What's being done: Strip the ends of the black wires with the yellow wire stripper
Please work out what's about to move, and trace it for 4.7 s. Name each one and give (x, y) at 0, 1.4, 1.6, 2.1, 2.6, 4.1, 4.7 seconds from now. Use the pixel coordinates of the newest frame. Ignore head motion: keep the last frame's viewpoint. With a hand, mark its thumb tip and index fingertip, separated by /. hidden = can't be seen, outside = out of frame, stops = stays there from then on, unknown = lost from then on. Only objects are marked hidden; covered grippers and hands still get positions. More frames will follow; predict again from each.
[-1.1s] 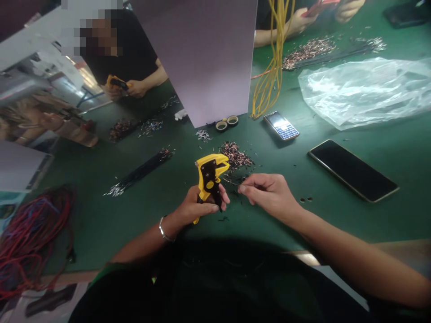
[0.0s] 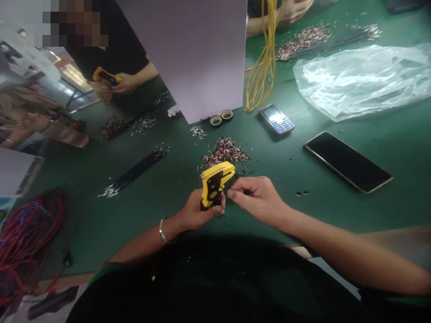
yellow and black wire stripper: (213, 185) (206, 183) (206, 184) (209, 185) (208, 186) (200, 178) (206, 183)
short black wire: (229, 191) (234, 173) stops
left hand: (224, 210)/(224, 205) (209, 213)/(218, 201) (208, 216)/(219, 203) (212, 218)/(220, 206) (214, 216)/(219, 206) (211, 209)/(217, 196) (208, 217)/(221, 201)
right hand: (229, 191)/(233, 206) (239, 175)/(230, 175) (239, 175)/(230, 176) (238, 176)/(231, 180) (237, 177)/(231, 182) (236, 177)/(233, 181) (238, 174)/(234, 180)

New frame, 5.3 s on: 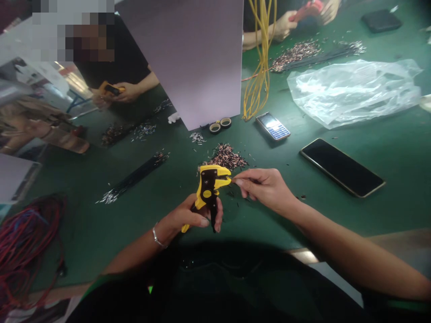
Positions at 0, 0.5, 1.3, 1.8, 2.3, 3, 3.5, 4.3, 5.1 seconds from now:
yellow and black wire stripper: (208, 190) (208, 191) (207, 193) (207, 193) (208, 194) (198, 183) (197, 177) (196, 178) (211, 188)
short black wire: (233, 179) (233, 180) (233, 181) (233, 181) (234, 181) (232, 181) (226, 193) (225, 184) (227, 194)
left hand: (208, 225)/(222, 210) (210, 225)/(221, 210) (212, 225)/(220, 212) (213, 225)/(220, 213) (219, 223)/(216, 217) (212, 211)/(213, 202) (214, 198)/(213, 194) (208, 204)/(212, 185) (220, 217)/(227, 201)
right hand: (236, 182)/(232, 186) (236, 182)/(232, 187) (237, 183)/(232, 186) (237, 183)/(232, 187) (237, 183)/(233, 187) (236, 182)/(232, 186) (231, 196)/(224, 202) (234, 186)/(236, 196) (228, 193)/(235, 206)

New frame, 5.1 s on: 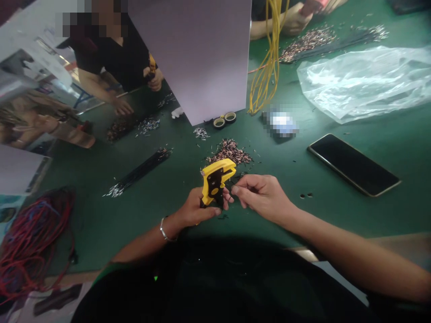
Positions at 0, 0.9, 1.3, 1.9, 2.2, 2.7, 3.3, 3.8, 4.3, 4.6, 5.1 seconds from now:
short black wire: (231, 190) (229, 194) (232, 185) (238, 174) (238, 175) (238, 176) (238, 177) (238, 177) (239, 177) stops
left hand: (223, 213)/(230, 197) (229, 213)/(221, 209) (224, 206)/(221, 202) (214, 217)/(223, 203) (212, 218)/(223, 205) (211, 219)/(223, 206) (214, 221)/(223, 208) (217, 220)/(222, 208) (220, 219)/(220, 211) (222, 220)/(220, 214) (217, 215)/(221, 204)
right hand: (232, 188)/(239, 202) (230, 194)/(236, 207) (233, 187)/(238, 198) (241, 177)/(234, 180) (242, 177)/(234, 179) (243, 178)/(238, 177) (242, 179)/(241, 179) (241, 179)/(240, 180) (242, 179)/(240, 179) (241, 179)/(241, 180) (243, 175)/(244, 176)

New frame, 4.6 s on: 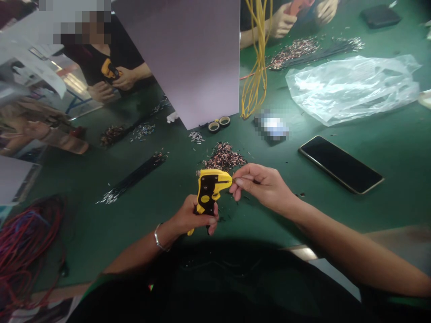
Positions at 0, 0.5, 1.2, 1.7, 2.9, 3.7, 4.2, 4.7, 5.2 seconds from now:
yellow and black wire stripper: (207, 194) (204, 188) (196, 176) (194, 177) (205, 183) (212, 187) (214, 190) (214, 190) (205, 184)
short black wire: (234, 179) (235, 177) (224, 195) (222, 197) (228, 186) (224, 193) (225, 194) (223, 195) (227, 186)
left hand: (218, 222)/(216, 217) (214, 218)/(217, 207) (214, 199)/(213, 191) (213, 199)/(211, 193) (217, 213)/(224, 196) (224, 214)/(225, 207) (225, 212)/(223, 211) (226, 211)/(216, 213) (221, 211)/(221, 203)
right hand: (235, 181)/(235, 182) (237, 178)/(238, 178) (229, 197)/(226, 200) (223, 200)/(224, 202) (231, 186)/(233, 191) (229, 193)/(230, 201) (229, 194)/(231, 203) (228, 196)/(229, 203) (230, 188)/(228, 192)

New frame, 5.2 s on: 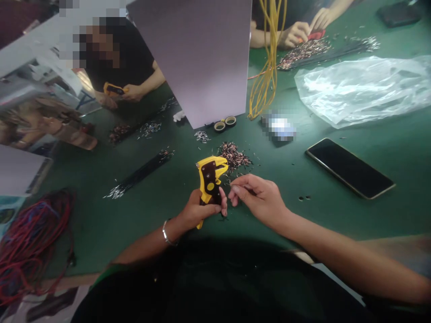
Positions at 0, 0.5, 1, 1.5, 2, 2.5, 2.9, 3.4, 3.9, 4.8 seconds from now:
yellow and black wire stripper: (209, 182) (208, 184) (212, 186) (215, 188) (217, 189) (216, 190) (217, 190) (208, 180) (215, 185) (211, 194)
short black wire: (231, 185) (229, 185) (229, 188) (228, 192) (228, 192) (228, 193) (228, 192) (227, 187) (232, 182) (204, 137)
left hand: (225, 210)/(224, 202) (224, 213)/(225, 198) (228, 215)/(228, 205) (228, 211)/(227, 207) (226, 209)/(226, 206) (227, 208)/(224, 207) (226, 206)/(221, 209) (224, 200)/(221, 199) (224, 211)/(227, 201) (218, 217)/(223, 209)
right hand: (234, 187)/(231, 191) (232, 188)/(231, 190) (229, 190)/(230, 195) (229, 193)/(229, 198) (229, 193)/(229, 200) (228, 194)/(229, 198) (228, 195)/(229, 198) (228, 190)/(229, 194) (231, 183)/(235, 184) (204, 138)/(204, 137)

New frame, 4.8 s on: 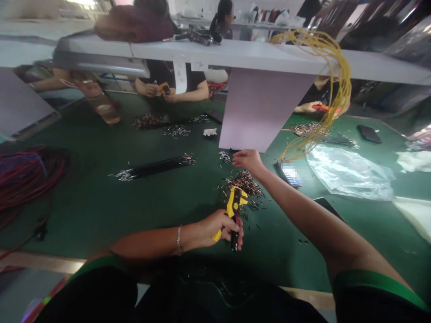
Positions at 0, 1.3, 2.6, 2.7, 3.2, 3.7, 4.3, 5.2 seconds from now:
yellow and black wire stripper: (234, 208) (238, 211) (210, 172) (210, 174) (210, 175) (211, 171) (215, 173) (211, 168)
left hand: (238, 231)/(241, 226) (239, 236)/(242, 230) (218, 191)/(222, 184) (219, 193)/(222, 187) (220, 195)/(222, 189) (220, 190)/(222, 184) (223, 189)/(225, 185) (218, 183)/(222, 179)
right hand: (234, 158)/(233, 158) (240, 164)/(234, 163) (228, 260)/(219, 242) (215, 273)/(204, 251) (225, 226)/(219, 212) (235, 218)/(229, 206) (252, 228)/(249, 211) (246, 236)/(236, 227)

